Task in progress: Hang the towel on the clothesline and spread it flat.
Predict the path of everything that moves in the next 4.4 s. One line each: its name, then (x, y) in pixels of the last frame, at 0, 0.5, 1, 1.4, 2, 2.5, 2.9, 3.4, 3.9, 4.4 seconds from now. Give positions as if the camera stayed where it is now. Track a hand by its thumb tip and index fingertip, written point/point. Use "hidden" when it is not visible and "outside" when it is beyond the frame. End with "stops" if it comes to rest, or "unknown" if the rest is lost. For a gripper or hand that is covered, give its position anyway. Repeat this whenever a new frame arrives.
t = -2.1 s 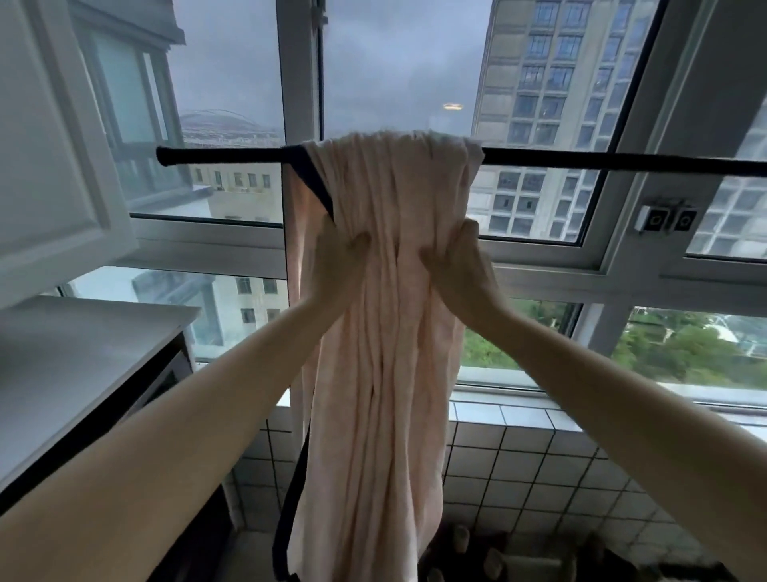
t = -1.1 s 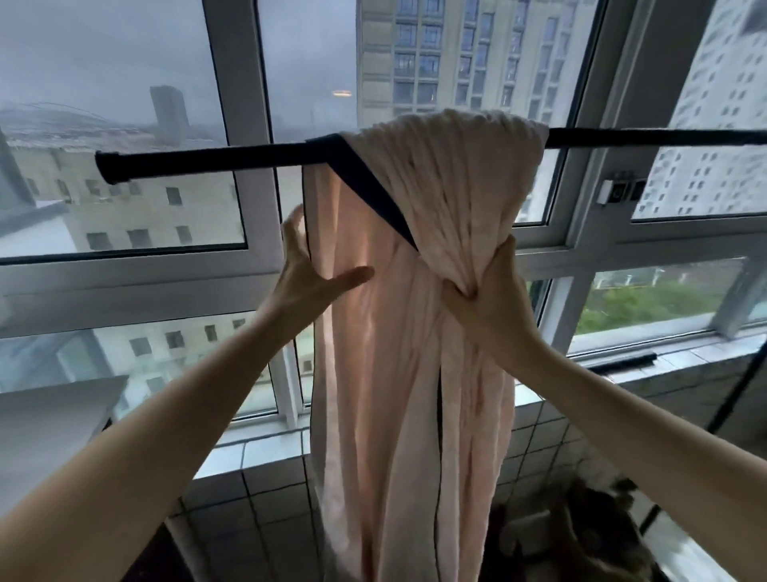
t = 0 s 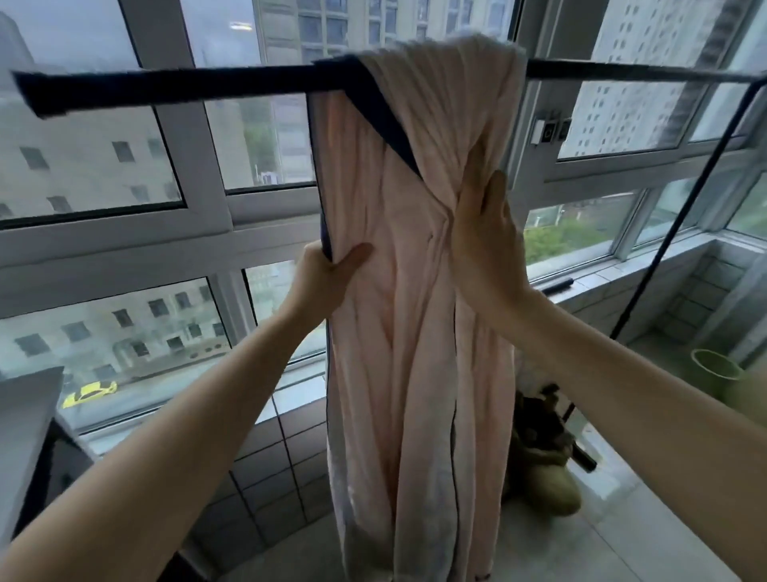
pink towel with navy trim: (419, 300) (398, 314) (381, 305) (375, 285) (344, 250) (305, 271) (306, 272) (307, 252) (375, 245) (401, 237)
left hand: (366, 247)/(362, 249) (369, 210)/(363, 223) (353, 190)/(346, 195) (309, 136)/(310, 119) (228, 102)/(224, 70) (137, 129)/(143, 107) (118, 142)/(118, 101) (75, 61)/(93, 45) (173, 64)/(174, 60) (255, 68)/(263, 55)
right hand: (463, 218)/(479, 152) (460, 268)/(471, 222) (397, 285)/(471, 216) (352, 177)/(368, 112) (269, 64)/(279, 50) (177, 150)/(197, 161) (155, 162)/(175, 170) (127, 146)/(177, 170) (255, 96)/(276, 116) (351, 91)/(352, 82)

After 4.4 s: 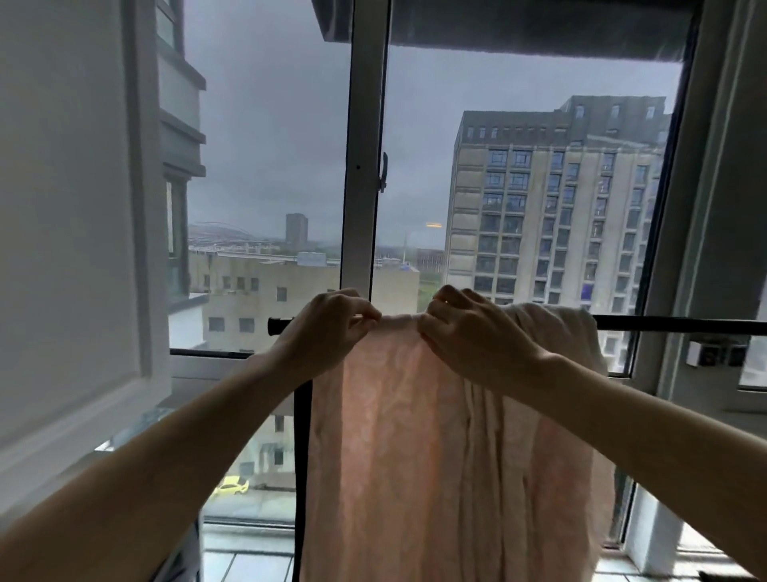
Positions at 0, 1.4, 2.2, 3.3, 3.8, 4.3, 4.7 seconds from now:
pink towel with navy trim: (449, 444) (448, 483) (426, 515) (423, 527) (429, 530) (446, 516) (437, 516)
left hand: (374, 319)/(382, 311) (359, 321)/(362, 315) (356, 322)/(355, 304) (305, 435)/(277, 463) (312, 470)/(276, 517) (301, 463)/(292, 457) (260, 448)/(249, 440)
right hand: (430, 333)/(431, 330) (466, 307)/(473, 312) (444, 324)/(447, 311) unknown

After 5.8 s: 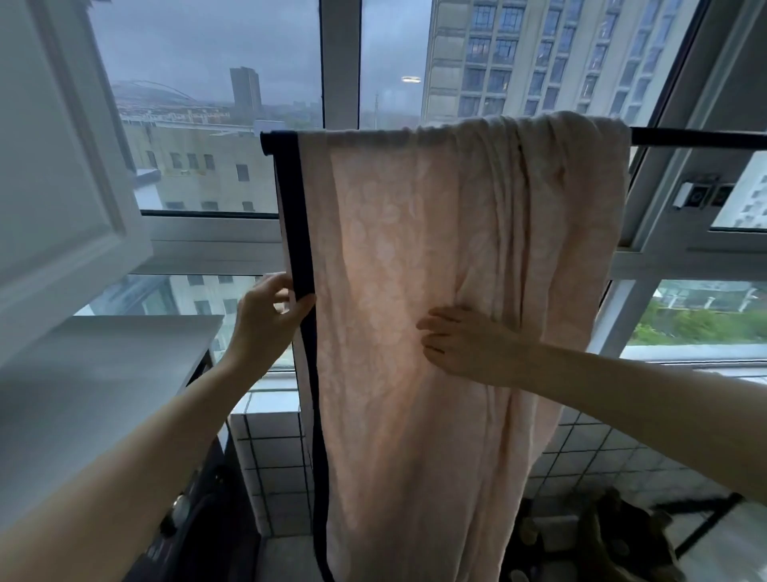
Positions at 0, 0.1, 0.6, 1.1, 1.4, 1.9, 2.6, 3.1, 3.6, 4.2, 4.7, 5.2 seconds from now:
pink towel with navy trim: (437, 336) (438, 335) (440, 302) (452, 274) (466, 259) (494, 255) (516, 243) (528, 253) (543, 251) (536, 254) (545, 256) (540, 252)
left hand: (312, 298)/(313, 287) (309, 263)/(303, 251) (288, 147)/(272, 136) (412, 143)/(411, 127) (416, 133)/(419, 131) (438, 123)/(434, 123) (484, 120)/(481, 122) (517, 123)/(519, 121) (451, 116)/(453, 122) (510, 115)/(507, 119) (488, 106)/(486, 114) (577, 126)/(575, 118)
right hand: (431, 340)/(440, 350) (430, 327)/(431, 334) (466, 182)/(445, 172) (476, 135)/(481, 121) (521, 114)/(507, 107) (574, 110)/(563, 112) (652, 93)/(639, 101) (595, 132)/(589, 123) (659, 112)/(658, 118) (626, 120)/(619, 123) (678, 113)/(679, 119) (651, 130)/(639, 128)

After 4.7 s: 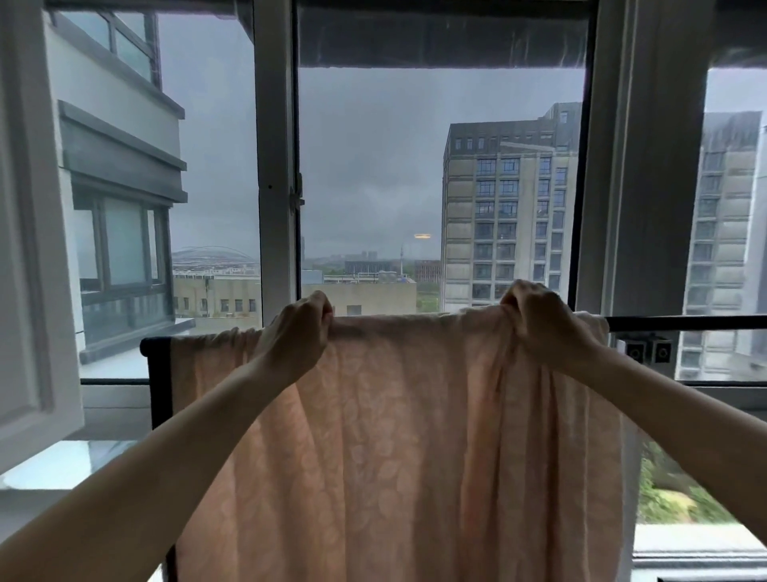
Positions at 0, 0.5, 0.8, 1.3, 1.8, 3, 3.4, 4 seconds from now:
pink towel with navy trim: (395, 450) (387, 446) (395, 438) (425, 435) (472, 448) (503, 429) (521, 425) (568, 419)
left hand: (330, 310)/(330, 315) (405, 324)/(405, 316) (406, 324)/(395, 322) (387, 311)/(384, 314) (495, 324)/(492, 316) (532, 289)/(531, 292) (597, 316)/(592, 316) (592, 306)/(588, 309)
right hand: (508, 306)/(506, 312) (482, 323)/(474, 319) (534, 306)/(526, 309) (522, 314)/(520, 318) (570, 331)/(555, 316) (617, 284)/(614, 292) (641, 330)/(628, 316) (700, 317)/(678, 317)

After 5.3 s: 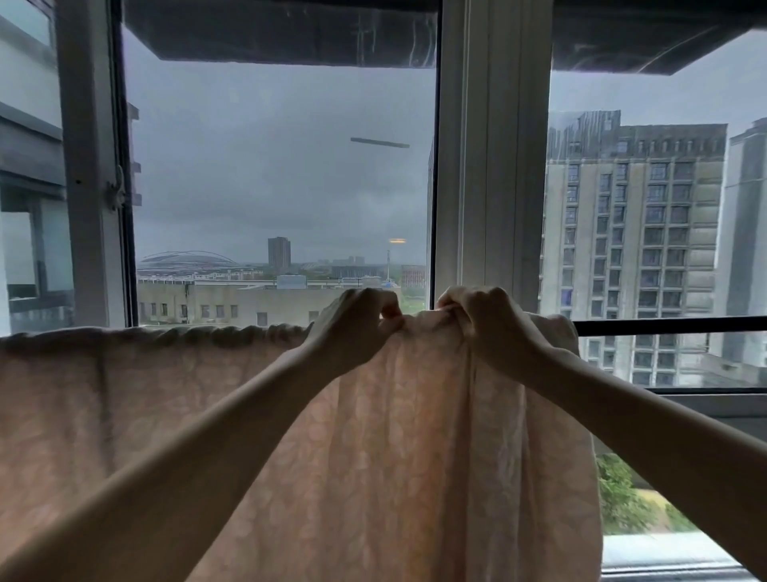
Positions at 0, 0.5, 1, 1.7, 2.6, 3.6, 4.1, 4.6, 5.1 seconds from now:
pink towel with navy trim: (312, 450) (313, 454) (345, 452) (366, 444) (352, 463) (351, 461) (373, 453) (432, 449) (458, 467)
left hand: (405, 319)/(398, 323) (396, 316)/(393, 321) (433, 320)/(424, 328) (415, 312)/(414, 316) (404, 331)/(399, 324) (420, 330)/(409, 326) (434, 320)/(451, 310) (529, 326)/(521, 320) (502, 311)/(499, 315)
right hand: (453, 306)/(439, 305) (451, 312)/(444, 318) (496, 321)/(479, 315) (512, 313)/(497, 308) (490, 299)/(487, 304) (506, 301)/(506, 307) (541, 342)/(531, 322) (580, 319)/(576, 317) (593, 302)/(594, 314)

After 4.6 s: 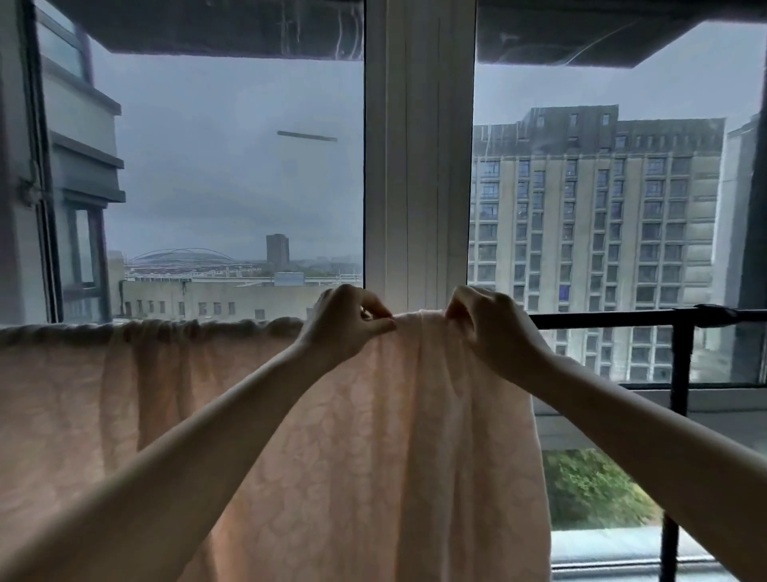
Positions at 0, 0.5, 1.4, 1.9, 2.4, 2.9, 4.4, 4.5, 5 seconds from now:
pink towel with navy trim: (282, 450) (302, 468) (349, 460) (373, 454) (390, 454) (395, 451) (418, 452) (428, 456) (512, 451)
left hand: (396, 322)/(392, 316) (378, 308)/(375, 312) (379, 302)/(383, 307) (401, 307)/(403, 315) (403, 309)/(405, 315) (409, 300)/(405, 308) (455, 310)/(450, 319) (490, 313)/(482, 315) (558, 310)/(559, 313)
right hand: (453, 315)/(449, 313) (471, 298)/(474, 310) (551, 291)/(545, 302) (466, 318)/(462, 313) (536, 297)/(532, 296) (477, 293)/(479, 301) (592, 311)/(566, 307) (603, 319)/(576, 305) (612, 324)/(602, 307)

